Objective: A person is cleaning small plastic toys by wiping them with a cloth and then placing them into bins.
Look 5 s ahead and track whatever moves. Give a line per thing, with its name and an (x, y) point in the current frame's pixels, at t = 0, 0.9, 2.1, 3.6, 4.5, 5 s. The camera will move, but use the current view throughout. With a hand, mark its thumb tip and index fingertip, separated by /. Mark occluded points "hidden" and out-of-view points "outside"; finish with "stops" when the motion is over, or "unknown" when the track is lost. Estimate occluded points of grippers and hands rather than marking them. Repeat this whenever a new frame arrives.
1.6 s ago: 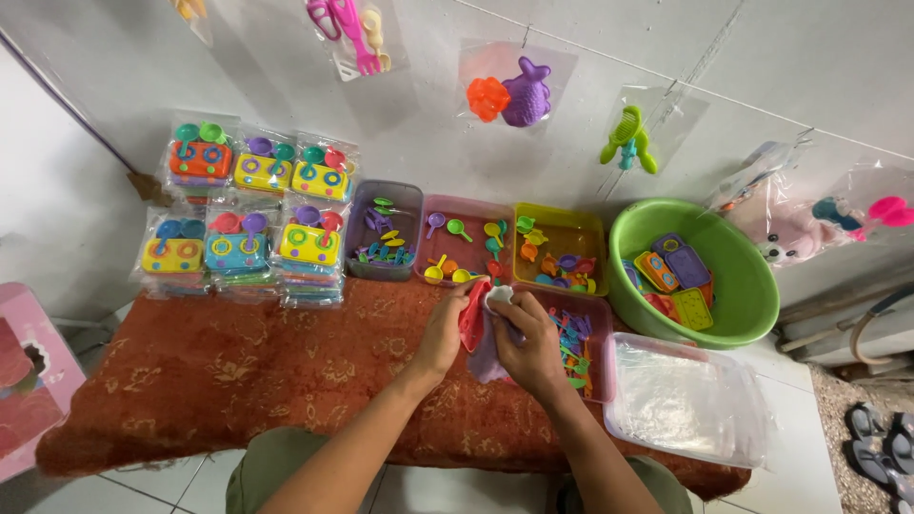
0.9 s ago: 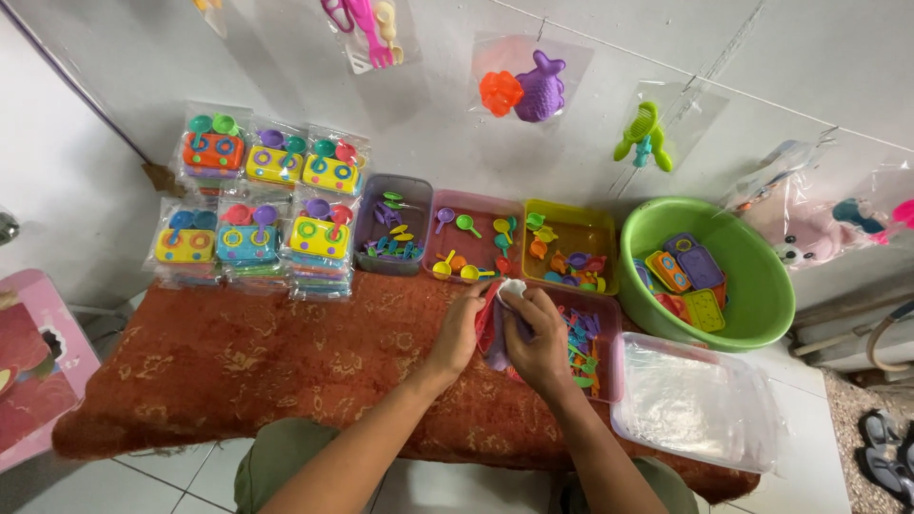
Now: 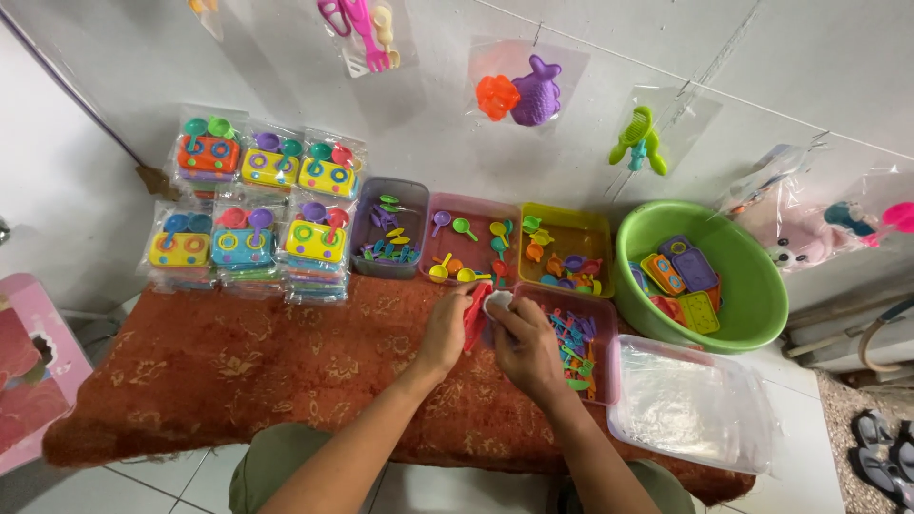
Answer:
red toy stove: (476, 314) (487, 324) (503, 308) (498, 326) (484, 310) (491, 325)
lilac wiping cloth: (494, 317) (505, 345) (516, 359) (523, 336) (512, 347) (505, 354)
left hand: (468, 296)/(484, 285) (486, 311)/(508, 293) (513, 317)/(523, 302) (530, 367)/(519, 298) (477, 283)/(489, 311) (489, 291)/(506, 299)
right hand: (495, 320)/(485, 309) (499, 320)/(505, 311) (509, 318)/(512, 306) (512, 310)/(516, 303) (513, 307)/(522, 296) (502, 315)/(495, 310)

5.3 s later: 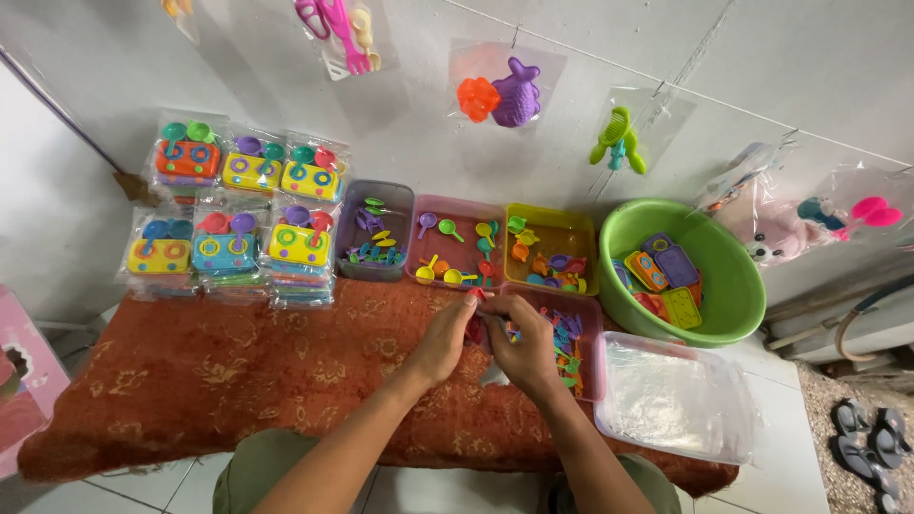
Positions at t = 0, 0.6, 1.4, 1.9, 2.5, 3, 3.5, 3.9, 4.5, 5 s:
red toy stove: (476, 321) (479, 305) (469, 301) (479, 318) (478, 314) (468, 309) (468, 313) (473, 314) (486, 312) (480, 316)
lilac wiping cloth: (494, 360) (488, 362) (477, 358) (488, 359) (480, 358) (475, 360) (471, 360) (472, 362) (482, 365) (495, 356)
left hand: (472, 298)/(496, 303) (471, 300)/(497, 293) (458, 288)/(482, 275) (471, 305)/(495, 285) (473, 308)/(495, 282) (456, 303)/(480, 279) (471, 301)/(491, 292) (466, 306)/(491, 286) (481, 314)/(505, 289) (466, 300)/(488, 281)
right hand: (484, 317)/(480, 308) (480, 322)/(474, 317) (489, 316)/(490, 303) (490, 311)/(489, 303) (490, 316)/(491, 306) (475, 318)/(468, 313) (470, 323)/(466, 317) (470, 322)/(467, 319) (487, 317)/(490, 305) (498, 310)/(502, 301)

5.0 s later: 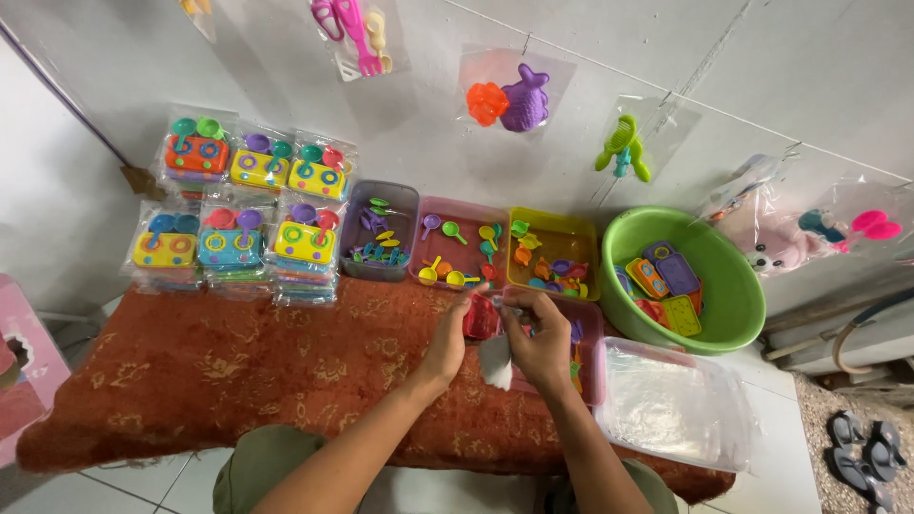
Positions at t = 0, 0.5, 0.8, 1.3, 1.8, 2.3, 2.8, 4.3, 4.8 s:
red toy stove: (481, 317) (485, 327) (479, 310) (477, 306) (473, 291) (476, 297) (485, 289) (463, 308) (477, 311)
lilac wiping cloth: (496, 357) (497, 365) (497, 347) (490, 333) (508, 311) (493, 297) (504, 301) (537, 283) (493, 323)
left hand: (468, 300)/(490, 282) (482, 311)/(505, 288) (466, 297)/(489, 271) (468, 294)/(488, 267) (461, 283)/(458, 285) (489, 304)/(479, 283) (493, 299)/(482, 274) (461, 274)/(470, 300) (476, 288)/(502, 306)
right hand: (500, 311)/(504, 303) (489, 315)/(488, 308) (508, 303)/(515, 292) (491, 303)/(506, 299) (531, 297)/(543, 284) (495, 305)/(487, 289) (534, 296)/(508, 294) (549, 288)/(550, 293) (511, 310)/(526, 285)

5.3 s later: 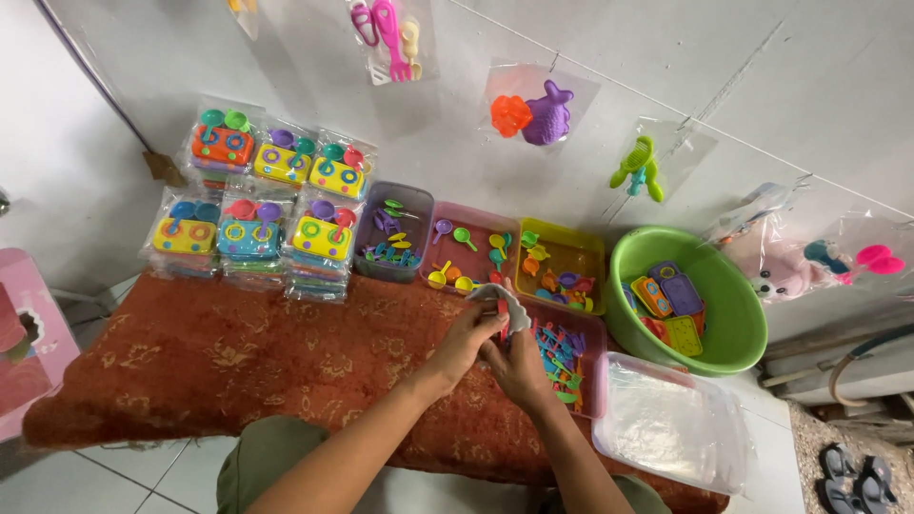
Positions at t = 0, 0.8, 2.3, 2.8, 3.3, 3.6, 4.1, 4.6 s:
red toy stove: (503, 318) (497, 303) (491, 320) (500, 320) (491, 315) (487, 316) (481, 316) (474, 317)
lilac wiping cloth: (507, 306) (528, 321) (516, 311) (511, 307) (505, 306) (505, 313) (496, 308) (492, 305)
left hand: (500, 316)/(502, 307) (504, 335)/(490, 264) (512, 355)/(493, 283) (503, 317)/(502, 299) (492, 299)/(506, 297) (489, 297)/(497, 294) (485, 297)/(501, 308) (471, 276)/(502, 300)
right hand: (466, 333)/(490, 306) (505, 315)/(519, 306) (515, 316)/(495, 331) (519, 328)/(502, 350) (502, 314)/(482, 332) (503, 329)/(497, 291) (487, 328)/(489, 298) (488, 329)/(480, 304)

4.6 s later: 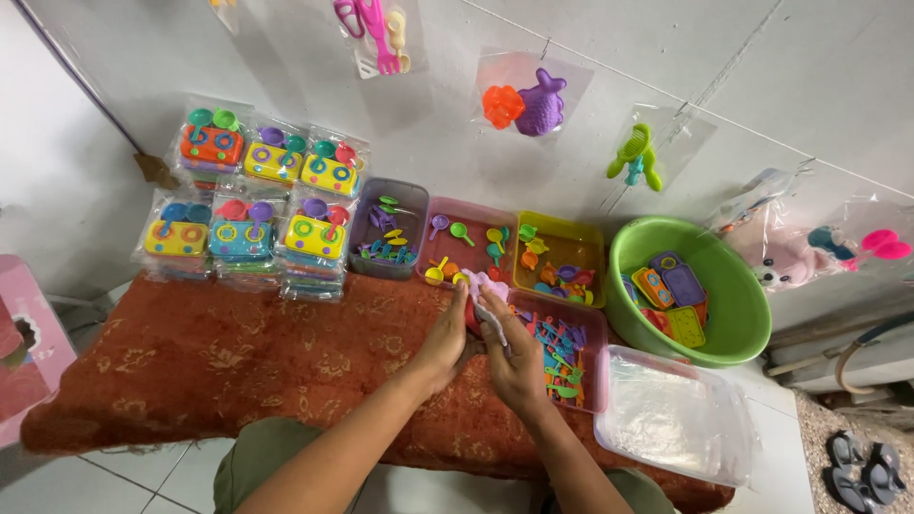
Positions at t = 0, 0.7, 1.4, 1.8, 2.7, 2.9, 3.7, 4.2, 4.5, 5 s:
red toy stove: (470, 313) (455, 294) (454, 297) (454, 295) (475, 321) (475, 320) (476, 322) (474, 322) (463, 307) (477, 313)
left hand: (465, 271)/(498, 295) (433, 267)/(471, 275) (431, 269)/(459, 274) (424, 267)/(457, 268) (467, 292)/(483, 304) (474, 293)/(490, 304) (474, 276)/(487, 289) (472, 264)/(492, 285) (442, 273)/(471, 275) (472, 282)/(501, 291)
right hand: (484, 324)/(475, 299) (474, 328)/(462, 304) (474, 327)/(463, 304) (489, 319)/(477, 295) (486, 317)/(477, 285) (492, 313)/(479, 284) (494, 322)/(480, 305) (484, 325)/(476, 293) (482, 321)/(475, 288) (500, 311)/(492, 286)

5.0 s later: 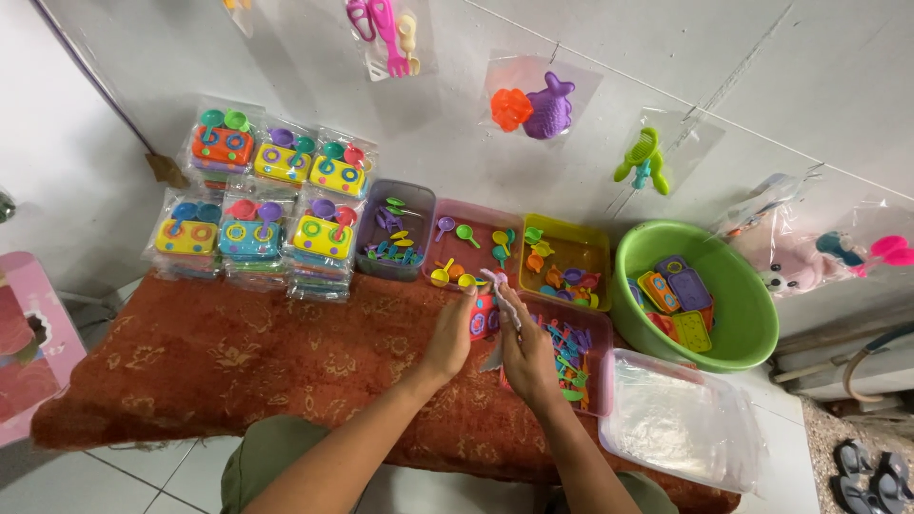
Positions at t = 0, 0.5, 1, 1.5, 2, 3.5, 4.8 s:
lilac wiping cloth: (503, 303) (500, 302) (493, 299) (495, 304) (484, 307) (462, 315) (500, 300)
left hand: (478, 285)/(507, 294) (462, 277)/(488, 282) (471, 289)/(491, 311) (475, 281)/(504, 295) (472, 271)/(487, 281) (426, 260)/(466, 282) (451, 269)/(476, 281)
right hand: (505, 314)/(497, 289) (502, 317)/(496, 289) (493, 321)/(483, 290) (498, 318)/(488, 291) (482, 327)/(470, 293) (479, 347)/(451, 308) (503, 320)/(498, 286)

